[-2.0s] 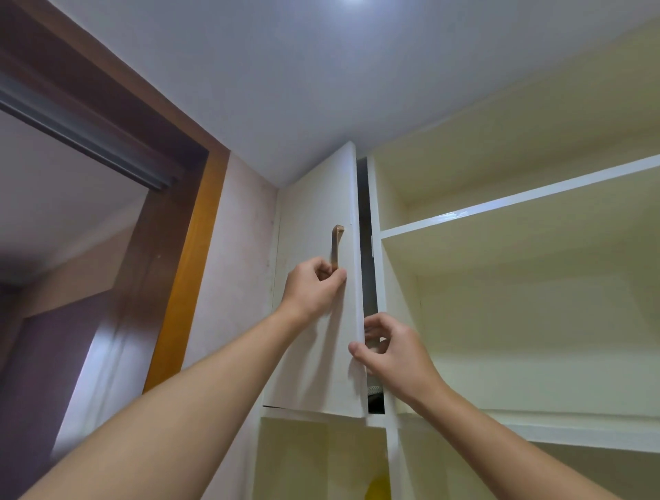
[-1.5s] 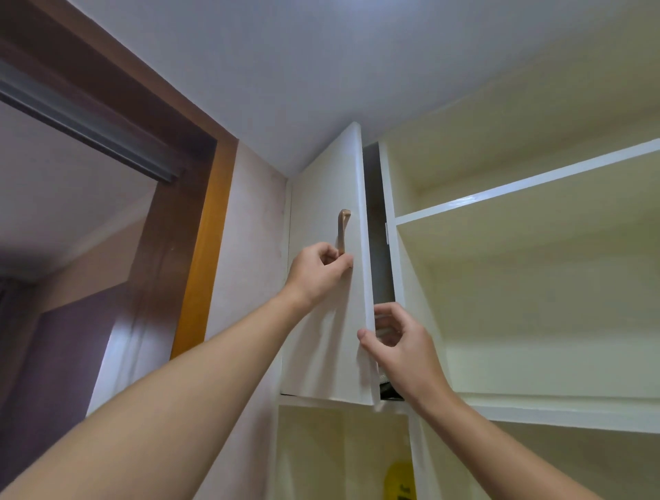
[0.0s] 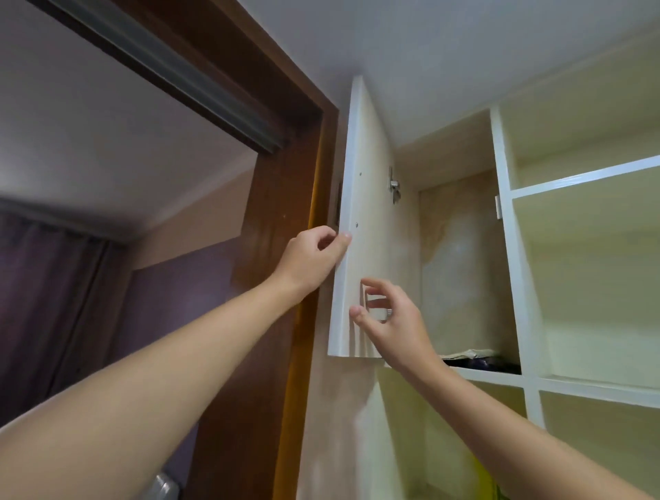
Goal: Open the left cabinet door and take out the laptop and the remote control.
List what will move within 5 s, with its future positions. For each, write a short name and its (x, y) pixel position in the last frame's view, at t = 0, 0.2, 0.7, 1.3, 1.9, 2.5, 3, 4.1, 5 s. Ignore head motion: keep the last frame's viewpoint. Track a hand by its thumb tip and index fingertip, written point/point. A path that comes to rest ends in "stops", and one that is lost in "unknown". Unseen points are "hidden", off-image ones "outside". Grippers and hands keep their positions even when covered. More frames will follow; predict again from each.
white cabinet door: (369, 232) (361, 234) stops
left hand: (348, 232)/(346, 248) (335, 249)/(322, 246) (318, 265)/(308, 260) (309, 395)/(306, 386) unknown
right hand: (351, 304)/(361, 280) (333, 306)/(348, 279) (324, 314)/(340, 285) (409, 420)/(420, 393) unknown

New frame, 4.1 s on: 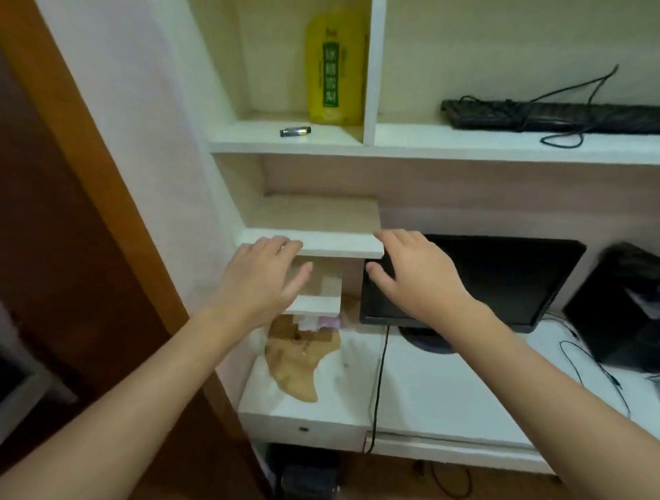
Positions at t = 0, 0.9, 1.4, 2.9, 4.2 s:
left hand: (308, 264)/(296, 249) outside outside outside outside
right hand: (369, 259)/(377, 230) outside outside outside outside

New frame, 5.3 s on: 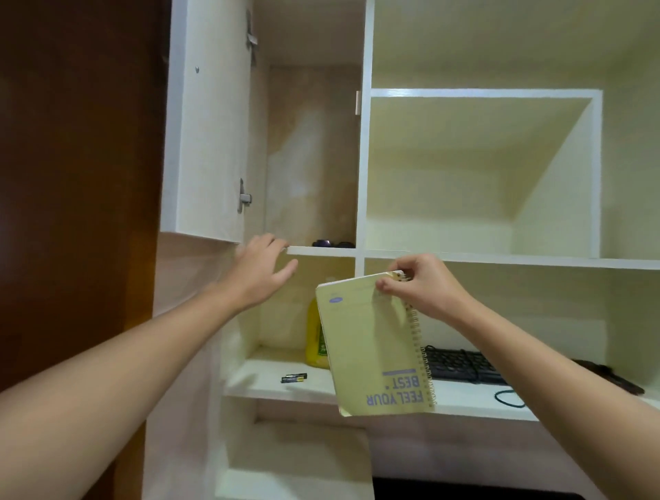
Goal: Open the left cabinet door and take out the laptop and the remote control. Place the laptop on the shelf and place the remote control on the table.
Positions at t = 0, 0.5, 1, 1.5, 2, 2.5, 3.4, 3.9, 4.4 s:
yellow spiral notebook: (374, 345) (387, 358) (379, 340) (392, 391) outside outside outside outside outside
black remote control: (323, 243) (323, 243) (326, 238) (332, 292) outside outside outside outside outside
left hand: (295, 260)/(284, 253) (329, 257)/(327, 245) (327, 240)/(325, 235) (353, 259)/(344, 255) outside outside outside outside outside
right hand: (377, 282)/(386, 289) (387, 297)/(397, 305) (384, 284)/(392, 292) (398, 327)/(410, 338) outside outside outside outside outside

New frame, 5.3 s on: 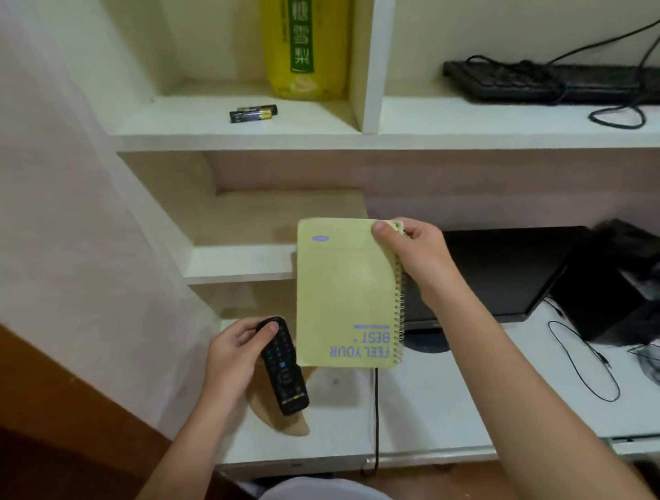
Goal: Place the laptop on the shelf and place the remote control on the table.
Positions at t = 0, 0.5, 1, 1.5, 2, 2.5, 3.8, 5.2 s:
yellow spiral notebook: (349, 293) (344, 262) (350, 277) (352, 278) (355, 278) (339, 242) (325, 233) (337, 221)
black remote control: (282, 365) (297, 377) (302, 376) (303, 375) (308, 378) (302, 379) (293, 378) (272, 358)
left hand: (273, 327)/(275, 323) (296, 338)/(289, 335) (293, 341)/(291, 337) (294, 340)/(292, 336) (299, 343)/(298, 338) (294, 343)/(293, 339) (285, 342)/(283, 338) (275, 330)/(274, 324)
right hand: (375, 226)/(372, 239) (357, 201)/(366, 204) (350, 220)/(351, 219) (358, 247)/(357, 232) (378, 250)/(375, 233) (362, 219)/(363, 211) (355, 254)/(350, 239) (367, 260)/(362, 238)

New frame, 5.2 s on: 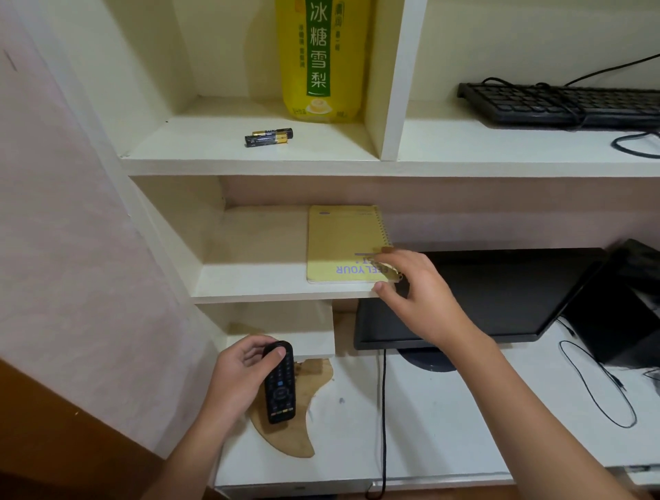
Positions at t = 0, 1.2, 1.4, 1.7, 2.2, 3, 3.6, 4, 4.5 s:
yellow spiral notebook: (349, 242) (358, 255) (358, 255) hidden hidden hidden hidden hidden hidden
black remote control: (279, 382) outside outside outside outside outside (606, 401) (608, 382) (566, 402)
left hand: (282, 352)/(281, 346) outside outside outside outside outside (606, 395)/(605, 392) (616, 385)/(610, 380) (595, 447)/(584, 417)
right hand: (379, 283)/(374, 259) outside outside outside outside outside outside outside outside

